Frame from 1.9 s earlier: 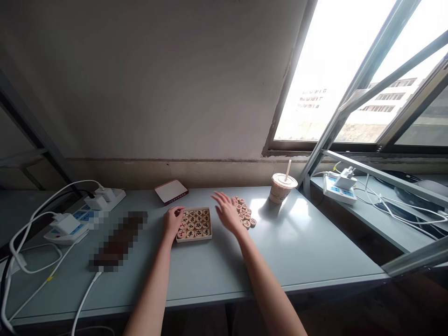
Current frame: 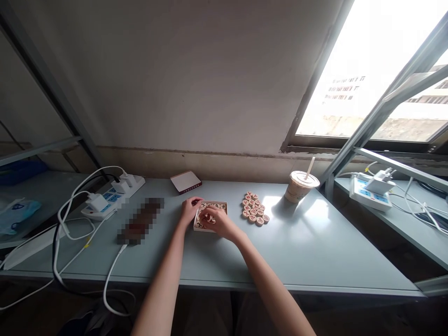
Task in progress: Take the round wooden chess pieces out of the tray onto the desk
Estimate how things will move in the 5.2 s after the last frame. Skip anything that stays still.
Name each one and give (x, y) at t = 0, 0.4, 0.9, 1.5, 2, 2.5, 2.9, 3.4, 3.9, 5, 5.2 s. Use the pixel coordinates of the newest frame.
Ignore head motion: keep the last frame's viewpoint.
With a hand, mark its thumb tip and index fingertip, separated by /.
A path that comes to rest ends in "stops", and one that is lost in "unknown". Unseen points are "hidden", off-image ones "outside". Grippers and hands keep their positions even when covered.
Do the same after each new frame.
round wooden chess piece, red character: (203, 217) (244, 222) hidden hidden hidden hidden hidden hidden hidden hidden hidden
round wooden chess piece, black character: (222, 205) (222, 205) (220, 206) (221, 200) (240, 201) hidden hidden hidden hidden hidden hidden
round wooden chess piece, black character: (220, 211) (220, 211) (220, 211) (220, 211) (220, 211) (221, 208) (241, 204) hidden hidden hidden hidden
round wooden chess piece, black character: (220, 217) (220, 217) (220, 217) (220, 217) (220, 217) (220, 217) (220, 217) (220, 215) (227, 206) hidden hidden
round wooden chess piece, black character: (220, 224) (220, 224) (220, 224) (220, 224) (220, 224) (220, 224) (220, 224) (220, 224) (220, 224) (222, 220) (231, 209)
right hand: (203, 221)/(200, 219) (246, 224)/(241, 223) (222, 208)/(218, 206) (225, 200)/(224, 197) (241, 198)/(237, 198) (221, 208)/(219, 205) (242, 204)/(239, 203) (219, 216)/(217, 214) (228, 205)/(227, 204) (220, 219)/(222, 217) (230, 209)/(230, 209)

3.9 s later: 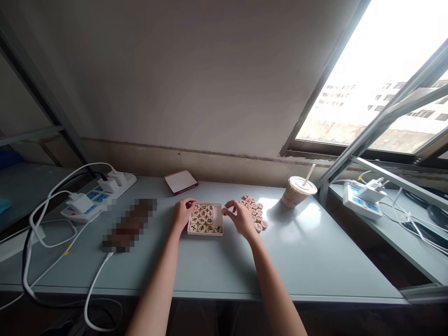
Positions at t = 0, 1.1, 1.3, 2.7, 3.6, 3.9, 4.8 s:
round wooden chess piece, black character: (218, 230) (219, 226) (228, 214) hidden hidden hidden hidden
round wooden chess piece, black character: (210, 215) (210, 215) (210, 215) (210, 215) (210, 215) (218, 211) hidden
right hand: (225, 209)/(225, 208) (217, 224)/(219, 222) (227, 214)/(227, 213) (218, 208)/(210, 204) (225, 208)/(220, 202) (216, 213)/(216, 207) (235, 204)/(233, 193)

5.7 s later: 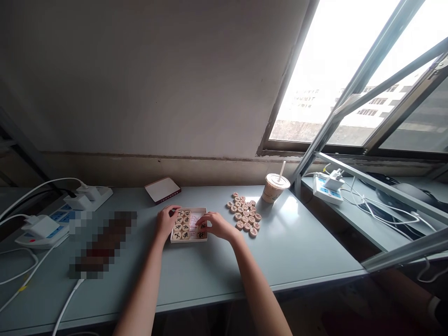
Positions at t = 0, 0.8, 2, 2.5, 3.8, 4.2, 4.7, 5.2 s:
round wooden chess piece, black character: (198, 224) (224, 213) hidden hidden hidden hidden hidden hidden
round wooden chess piece, black character: (199, 235) (199, 235) (209, 213) (230, 206) hidden hidden hidden hidden
round wooden chess piece, black character: (186, 214) (186, 214) (186, 214) (186, 214) (232, 198) hidden hidden hidden
right hand: (200, 230)/(196, 225) (225, 214)/(224, 215) (212, 222)/(210, 220) (236, 217)/(229, 213) (232, 198)/(229, 198) (229, 197)/(228, 193) (222, 201)/(222, 196) (229, 208)/(227, 199)

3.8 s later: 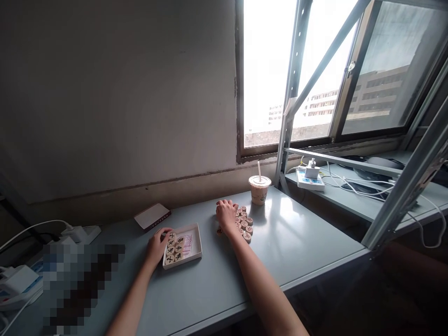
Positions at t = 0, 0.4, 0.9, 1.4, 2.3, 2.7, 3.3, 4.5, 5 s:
round wooden chess piece, black character: (180, 241) (180, 241) (180, 241) (180, 241) (190, 227) (218, 219) hidden hidden hidden
round wooden chess piece, black character: (179, 248) (179, 248) (179, 248) (179, 248) (179, 248) (179, 248) (192, 226) hidden hidden
right hand: (219, 207)/(217, 208) (216, 207)/(216, 204) (210, 213)/(210, 208) (219, 219)/(216, 210) (189, 231)/(189, 227) (218, 217)/(216, 220) (191, 227)/(193, 223) (202, 217)/(201, 208) (181, 253)/(171, 246)

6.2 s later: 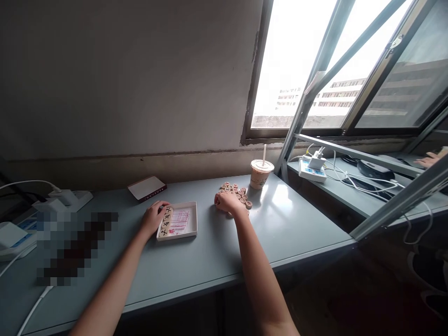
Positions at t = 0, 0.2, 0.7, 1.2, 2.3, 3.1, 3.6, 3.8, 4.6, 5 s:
shallow white square tray: (177, 221) (177, 221) (175, 240) stops
round wooden chess piece, black character: (169, 209) (169, 209) (177, 218) (215, 201) hidden hidden hidden hidden hidden hidden
round wooden chess piece, black character: (167, 216) (167, 216) (167, 227) (168, 227) (195, 200) hidden hidden hidden hidden hidden
round wooden chess piece, black character: (166, 223) (166, 223) (163, 235) (164, 235) (164, 235) (164, 234) (197, 194) (207, 198) hidden hidden
left hand: (166, 206)/(170, 206) (169, 207)/(172, 207) (174, 212)/(178, 212) (174, 213)/(178, 212) (172, 212)/(174, 213) (172, 203)/(173, 215) (179, 208)/(174, 213) (180, 211)/(174, 213) (93, 211)/(101, 204) (86, 227)/(96, 220)
right hand: (219, 205)/(216, 205) (200, 206)/(196, 201) (177, 223)/(177, 215) (215, 212)/(211, 204) (195, 203)/(188, 198) (169, 238)/(161, 233) (198, 196)/(197, 193) (206, 197)/(206, 199) stops

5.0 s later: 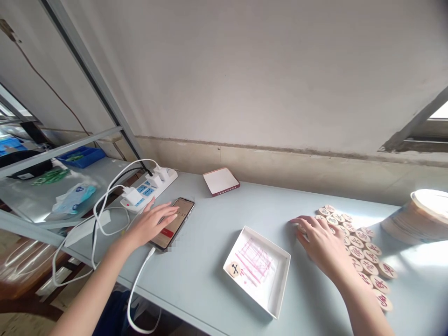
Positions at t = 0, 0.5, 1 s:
left hand: (174, 216)/(180, 208) (143, 240)/(153, 225) (175, 255)/(182, 239)
right hand: (299, 228)/(293, 223) (261, 254)/(250, 246) (241, 280)/(227, 274)

